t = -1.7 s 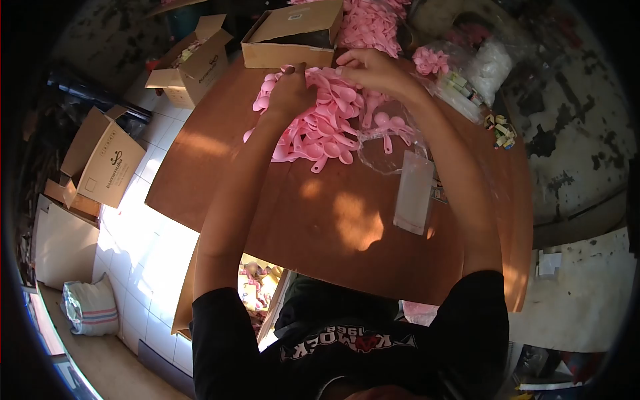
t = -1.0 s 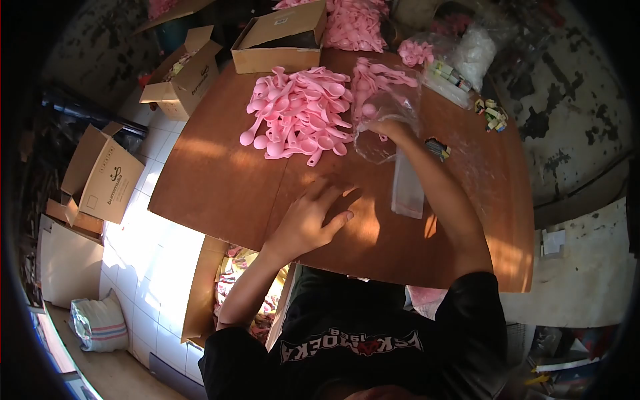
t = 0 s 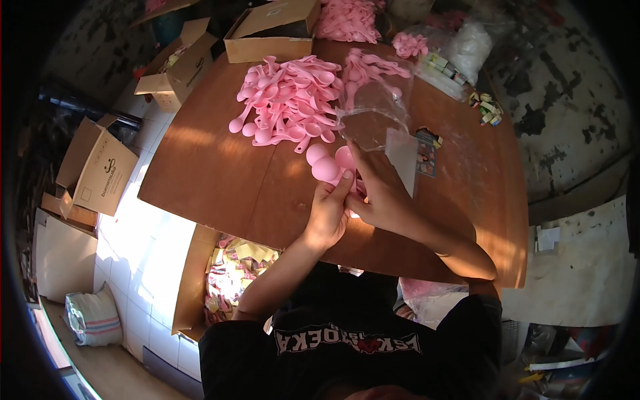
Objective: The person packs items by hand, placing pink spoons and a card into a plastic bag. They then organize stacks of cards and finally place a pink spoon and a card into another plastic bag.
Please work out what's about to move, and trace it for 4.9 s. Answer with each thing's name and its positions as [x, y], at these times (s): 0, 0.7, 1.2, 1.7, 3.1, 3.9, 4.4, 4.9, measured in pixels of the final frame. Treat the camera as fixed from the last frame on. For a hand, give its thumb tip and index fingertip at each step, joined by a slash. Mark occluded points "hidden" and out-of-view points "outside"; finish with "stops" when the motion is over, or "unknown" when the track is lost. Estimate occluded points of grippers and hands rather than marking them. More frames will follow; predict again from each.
bunch of pink spoons: [335, 168] [306, 175] [269, 59] hidden hidden hidden hidden hidden
bunch of pink spoons: hidden hidden hidden [357, 66] [363, 120] [366, 166] [333, 156] [294, 152]
bunch of pink spoons: hidden hidden hidden hidden hidden [318, 179] [267, 167] [252, 165]
left hand: [343, 173]/[357, 169] [323, 181]/[332, 182] [267, 74]/[258, 59] [293, 81]/[273, 70] [298, 75]/[284, 50] [314, 160]/[326, 149] [251, 153]/[261, 146] [235, 154]/[244, 146]
right hand: [348, 194]/[356, 136] [349, 117]/[348, 116] [327, 85]/[320, 81] [361, 138]/[362, 135] [355, 137]/[359, 132] [349, 173]/[340, 167] [335, 158]/[338, 143] [288, 168]/[293, 155]

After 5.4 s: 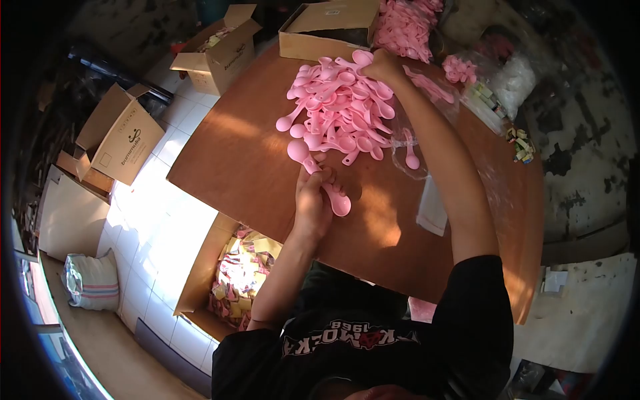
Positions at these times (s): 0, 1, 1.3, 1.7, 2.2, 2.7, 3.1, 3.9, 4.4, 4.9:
clear plastic bag: [428, 118] [428, 118] [428, 118] [428, 118] [428, 118] [428, 118] [428, 118] [432, 116] [447, 101] [451, 107]
bunch of pink spoons: [319, 177] [341, 197] [345, 202] [353, 207] [348, 204] [305, 157] [333, 54] hidden hidden hidden
pair of pink spoons: [411, 152] [411, 152] [411, 152] [405, 124] [409, 151] [414, 190] [375, 66] hidden hidden hidden
left hand: [325, 167]/[323, 156] [346, 195]/[347, 175] [349, 198]/[353, 180] [359, 204]/[362, 185] [356, 203]/[359, 181] [320, 167]/[323, 157] [341, 75]/[333, 63] [413, 144]/[430, 122] [436, 141]/[457, 122] [449, 138]/[463, 119]
right hand: [362, 68]/[373, 60] [419, 117]/[424, 107] [421, 120]/[428, 108] [401, 140]/[408, 128] [405, 132]/[414, 121] [413, 190]/[409, 172] [376, 81]/[384, 60] [417, 130]/[420, 128] [433, 89]/[434, 81] [429, 93]/[428, 84]

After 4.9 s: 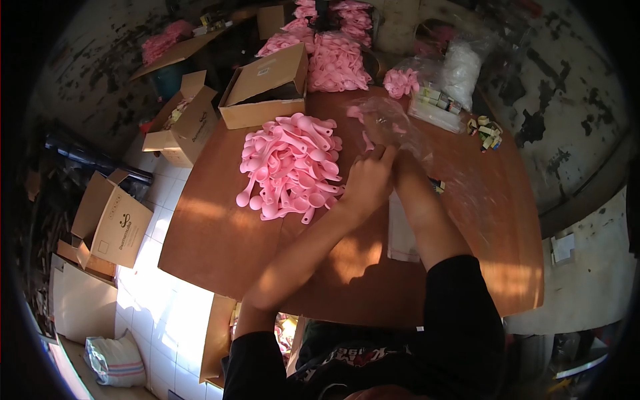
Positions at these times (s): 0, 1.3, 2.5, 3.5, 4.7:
clear plastic bag: [392, 132] [378, 154] stops
bunch of pink spoons: [374, 120] [386, 168] [311, 235] [284, 224] [269, 112]
left hand: [390, 170]/[397, 147] [351, 147]/[348, 138] [305, 216]/[321, 212] [298, 235]/[300, 231] [269, 125]/[261, 115]
right hand: [370, 124]/[366, 115] [407, 195]/[413, 186] [345, 247]/[339, 265] [372, 191]/[370, 188] [328, 124]/[334, 130]

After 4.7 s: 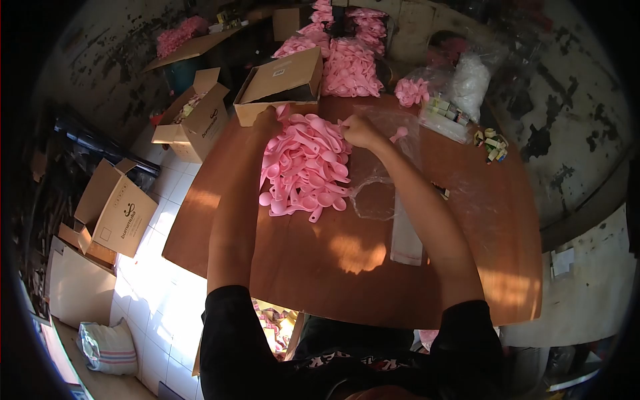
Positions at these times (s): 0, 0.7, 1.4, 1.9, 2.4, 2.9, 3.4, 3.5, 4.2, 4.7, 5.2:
clear plastic bag: [386, 158] [386, 158] [395, 145] [395, 145] [403, 152] [405, 159] [405, 159] [404, 168] [447, 133] [440, 194] [425, 220]
small pink spoon: [399, 134] [399, 134] [405, 125] [393, 131] [401, 206] [470, 90] hidden hidden hidden hidden hidden
left hand: [283, 124]/[275, 115] [286, 117]/[268, 106] [377, 216]/[387, 195] [391, 208]/[398, 178] [384, 202]/[383, 166] [367, 229]/[372, 198] [363, 230]/[376, 196] [363, 227]/[382, 189] [386, 192]/[339, 152] [423, 224]/[392, 173] [438, 249]/[411, 194]
right hand: [340, 127]/[346, 134] [372, 168]/[374, 158] [393, 131]/[400, 119] [379, 153]/[383, 141] [443, 221]/[440, 212] [484, 92]/[486, 91] [453, 163]/[443, 129] [455, 198]/[449, 153] [529, 145]/[535, 134] [479, 200]/[479, 168] [405, 256]/[402, 238]

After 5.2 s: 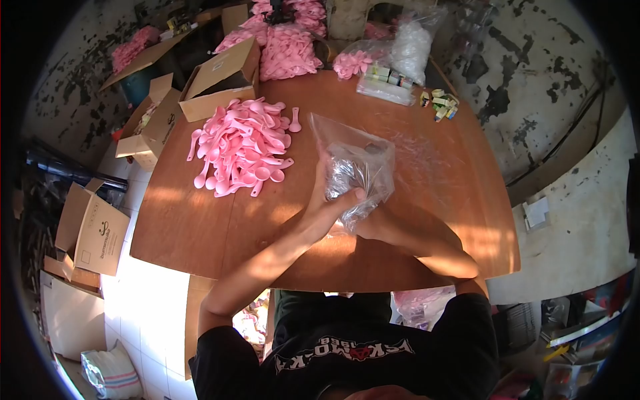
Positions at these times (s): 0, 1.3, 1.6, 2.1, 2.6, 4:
clear plastic bag: [355, 172] [318, 231] [336, 248] [358, 206] [327, 199] [318, 161]
left hand: [363, 194]/[332, 147] [300, 240]/[284, 191] [338, 264]/[318, 223] [384, 262]/[397, 209] [342, 198]/[338, 183] [311, 171]/[315, 167]
right hand: [337, 210]/[331, 192] [327, 259]/[328, 219] [330, 245]/[335, 228] [353, 195]/[345, 190] [352, 203]/[330, 198] [410, 74]/[428, 76]

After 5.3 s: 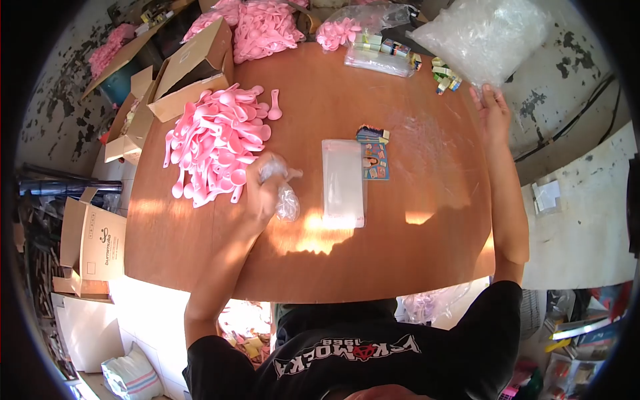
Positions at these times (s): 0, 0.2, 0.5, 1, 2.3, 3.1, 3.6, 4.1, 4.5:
clear plastic bag: [279, 185] [270, 192] [230, 201] hidden hidden hidden hidden hidden hidden
large bag stuffed with crumpled clear plastic: [484, 38] [425, 35] [301, 51] [320, 56] [330, 72] [299, 85] [311, 96] [309, 108] [309, 101]
left hand: [280, 179]/[286, 174] [264, 158]/[273, 165] [186, 154]/[206, 173] unknown
right hand: [487, 87]/[485, 82] [437, 89]/[433, 83] [358, 89]/[350, 79] [365, 105]/[356, 95] outside/[321, 2] [295, 57]/[283, 43] [302, 91]/[297, 88] [287, 95]/[283, 96] [288, 92]/[286, 95]

